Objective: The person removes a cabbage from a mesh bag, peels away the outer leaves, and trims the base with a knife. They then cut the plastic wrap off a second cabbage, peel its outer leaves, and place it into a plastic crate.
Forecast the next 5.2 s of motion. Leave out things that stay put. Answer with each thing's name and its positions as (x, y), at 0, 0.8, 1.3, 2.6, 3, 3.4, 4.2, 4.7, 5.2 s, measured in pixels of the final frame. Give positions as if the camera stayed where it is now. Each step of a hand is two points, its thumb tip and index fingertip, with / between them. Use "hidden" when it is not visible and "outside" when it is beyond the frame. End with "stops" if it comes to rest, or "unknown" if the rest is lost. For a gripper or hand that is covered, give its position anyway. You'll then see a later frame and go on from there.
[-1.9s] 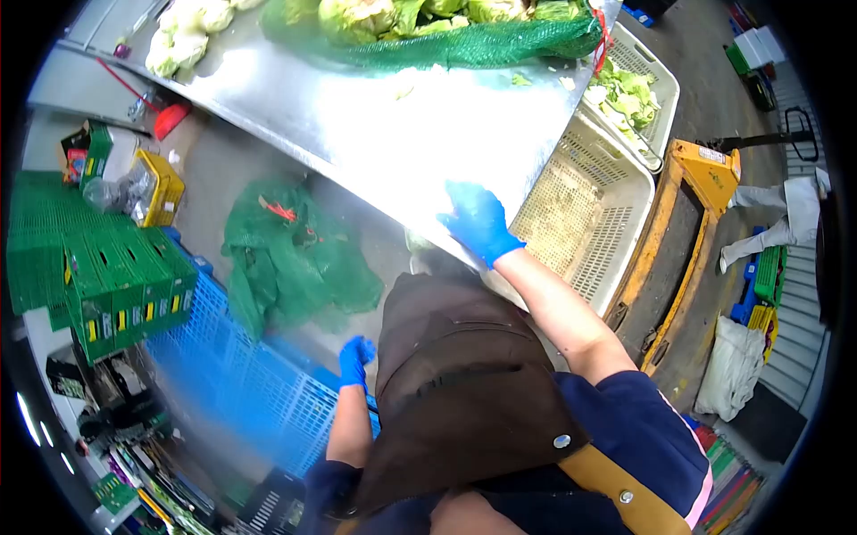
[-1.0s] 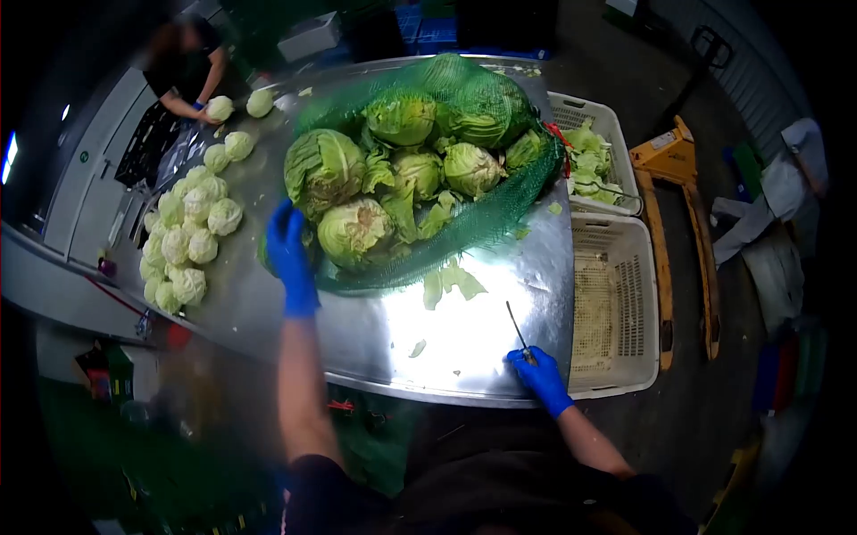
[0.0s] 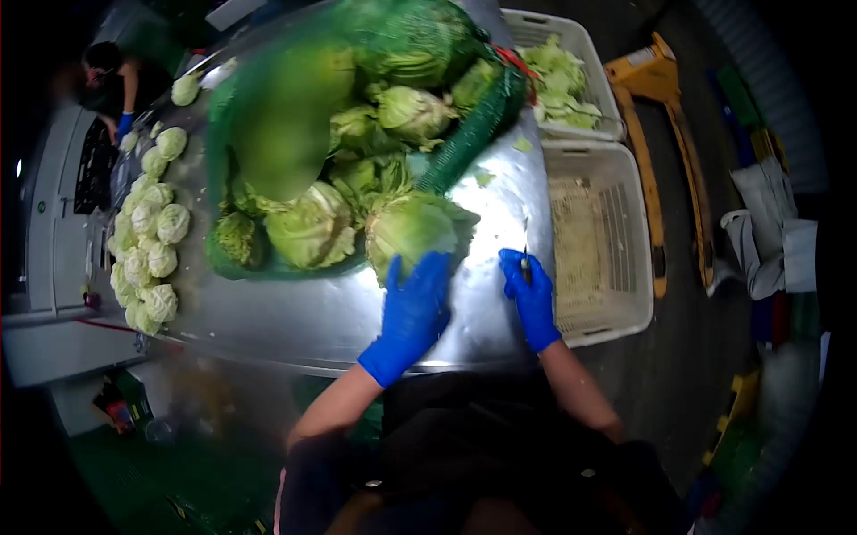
large cabbage head: (412, 234) (437, 208) (459, 291) (524, 299) (520, 280) (523, 284) (437, 311) (441, 341) (459, 330)
trimming knife: (525, 250) (519, 271) (516, 283) (557, 330) hidden hidden hidden hidden (480, 285)
dark green outer cabbage leaf: hidden hidden hidden hidden hidden hidden (527, 267) (590, 232) (564, 225)
left hand: (442, 308)/(448, 267) (392, 218)/(411, 205) (460, 331)/(417, 275) (544, 346)/(544, 298) (537, 307)/(521, 241) (537, 322)/(530, 266) (442, 334)/(383, 318) (432, 369)/(402, 314) (455, 367)/(405, 332)
right hand: (508, 266)/(504, 259) (493, 218)/(512, 186) (518, 304)/(512, 299) (552, 347)/(559, 337) (546, 309)/(543, 307) (542, 311)/(540, 304) (546, 304)/(548, 291) (574, 276)/(578, 247) (482, 330)/(481, 291)

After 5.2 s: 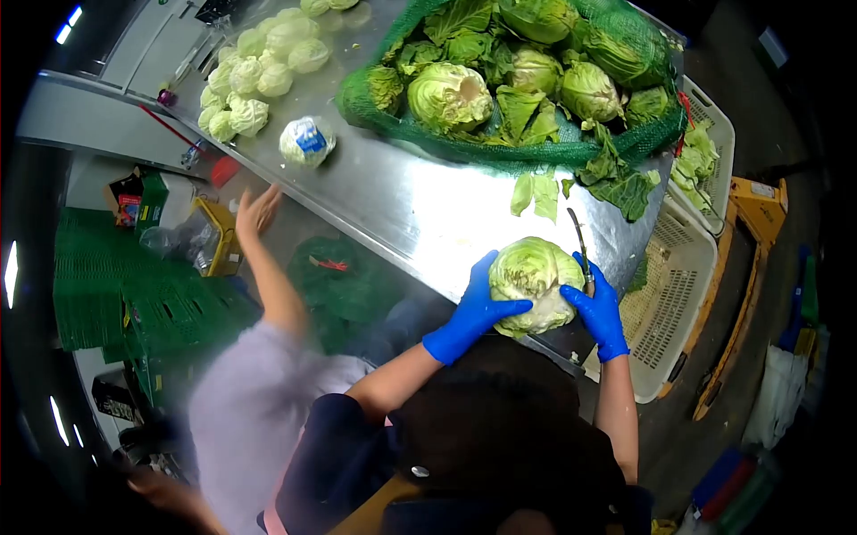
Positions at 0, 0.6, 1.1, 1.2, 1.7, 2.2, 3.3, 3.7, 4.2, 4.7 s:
large cabbage head: (536, 284) (573, 280) (593, 279) (595, 276) (579, 271) (580, 242) (586, 238) (584, 247) (588, 248) (605, 232)
trimming knife: (583, 251) (617, 283) (636, 276) (627, 295) (653, 300) (590, 228) (591, 236) (625, 219) (622, 253) (612, 226)
pale green cabbage leaf: hidden hidden hidden hidden (617, 293) hidden (555, 312) stops
left hand: (528, 305)/(496, 253) (567, 319)/(541, 242) (578, 303)/(581, 228) (576, 294)/(581, 222) (554, 294)/(577, 220) (585, 283)/(557, 205) (591, 269)/(563, 185) (581, 280)/(568, 199) (564, 263)/(563, 175) (606, 264)/(595, 190)
right hand: (564, 290)/(578, 258) (599, 282)/(606, 276) (619, 301)/(636, 284) (616, 298)/(637, 273) (638, 293)/(643, 291) (587, 250)/(612, 224) (594, 260)/(621, 232) (623, 234)/(630, 240) (605, 256)/(625, 233) (613, 248)/(633, 231)

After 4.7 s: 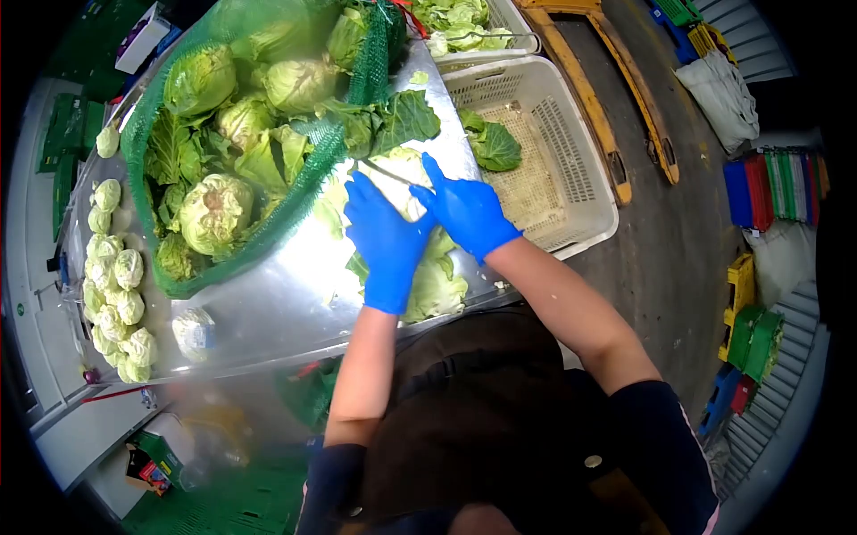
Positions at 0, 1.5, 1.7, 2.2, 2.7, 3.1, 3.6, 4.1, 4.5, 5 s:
large cabbage head: (398, 191) (404, 191) (408, 193) (379, 233) (391, 231) (394, 193) (392, 199) (394, 245) (402, 235) (394, 228)
trimming knife: (399, 179) (402, 167) (405, 154) (394, 172) (382, 192) (402, 194) (391, 199) (380, 204) (371, 207) (370, 157)
left hand: (429, 210)/(352, 173) (432, 210)/(361, 168) (429, 207)/(363, 169) (397, 267)/(331, 231) (416, 277)/(354, 253) (421, 214)/(345, 180) (420, 216)/(353, 182) (411, 275)/(348, 233) (413, 259)/(359, 203) (433, 264)/(344, 252)
right hand: (417, 196)/(425, 158) (411, 176)/(429, 158) (403, 160)/(428, 154) (483, 181)/(498, 166) (388, 211)/(394, 179) (424, 214)/(432, 161) (410, 168)/(425, 156) (495, 174)/(513, 145) (377, 226)/(350, 192) (374, 187)/(386, 182)

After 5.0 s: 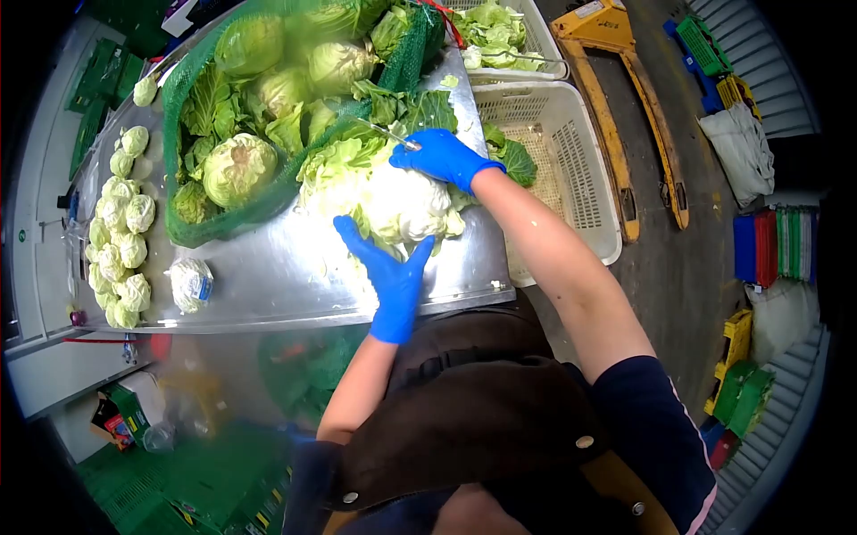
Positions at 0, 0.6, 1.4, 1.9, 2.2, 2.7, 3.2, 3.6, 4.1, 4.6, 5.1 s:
large cabbage head: (404, 203) (410, 167) (408, 171) (410, 207) (421, 197) (435, 163) (451, 163) (456, 190) (442, 200) (435, 190) (425, 199)
trimming knife: (394, 136) (411, 175) (416, 112) (396, 151) (420, 134) (443, 162) (467, 136) (482, 120) (474, 178) (472, 167) (466, 171)
left hand: (434, 240)/(354, 216) (430, 197)/(362, 143) (419, 198)/(365, 155) (400, 237)/(387, 170) (437, 245)/(375, 216) (454, 184)/(399, 139) (468, 174)/(417, 131) (469, 214)/(423, 164) (432, 187)/(406, 154) (376, 150)/(380, 146) (372, 164)/(374, 167)
right hand: (392, 163)/(404, 163) (427, 195)/(445, 146) (410, 126)/(433, 123) (396, 174)/(391, 138) (417, 159)/(421, 154) (463, 182)/(471, 140) (458, 134)/(472, 134) (485, 144)/(491, 148) (460, 205)/(479, 164) (463, 199)/(478, 163) (463, 209)/(475, 170)

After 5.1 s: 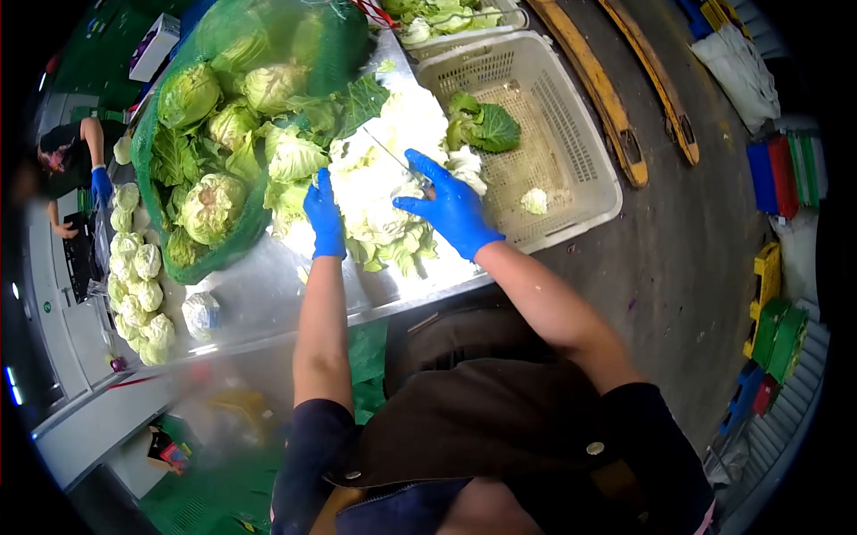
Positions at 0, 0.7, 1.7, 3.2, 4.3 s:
large cabbage head: (375, 198) (390, 196) (391, 223) (339, 272) (380, 248)
trimming knife: (399, 163) (427, 190) (394, 174) (494, 117) (393, 175)
bunch of loose cabbage leaves: (402, 238) (402, 238) (402, 238) (438, 179) (433, 186)
left hand: (322, 174)/(328, 174) (413, 187)/(367, 162) (410, 228)/(363, 195) (347, 282)/(323, 266) (361, 252)/(343, 231)
right hand: (404, 204)/(411, 159) (424, 204)/(417, 171) (412, 206)/(417, 178) (491, 144)/(503, 122) (380, 191)/(384, 188)

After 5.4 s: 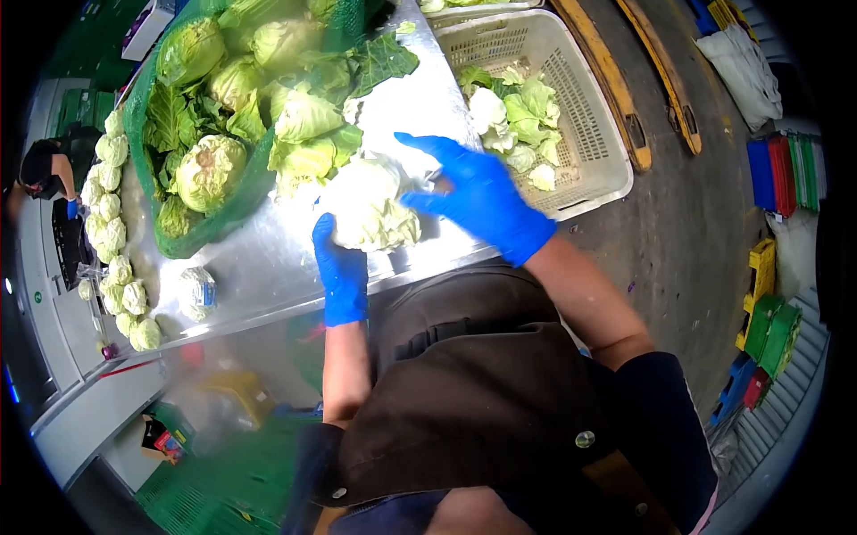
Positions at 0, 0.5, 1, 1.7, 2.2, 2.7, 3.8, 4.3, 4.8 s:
large cabbage head: (368, 205) (339, 211) (323, 233) (336, 240) (347, 179) (381, 210) (428, 258) (399, 269) (181, 284)
trimming knife: hidden (469, 117) (409, 114) (386, 154) (403, 116) (433, 154) (402, 173) (375, 158) (367, 186)
left hand: (320, 217)/(332, 190) (298, 217)/(324, 185) (339, 223)/(354, 196) (392, 226)/(377, 206) (315, 213)/(323, 172) (325, 215)/(362, 190) (396, 233)/(418, 220) (349, 241)/(381, 230) (185, 280)/(177, 270)
right hand: (411, 200)/(404, 144) (483, 147)/(488, 137) (402, 155)/(390, 148) (400, 204)/(389, 176) (394, 198)/(382, 110) (417, 178)/(425, 155) (429, 207)/(413, 181) (368, 183)/(359, 181) (366, 213)/(369, 204)

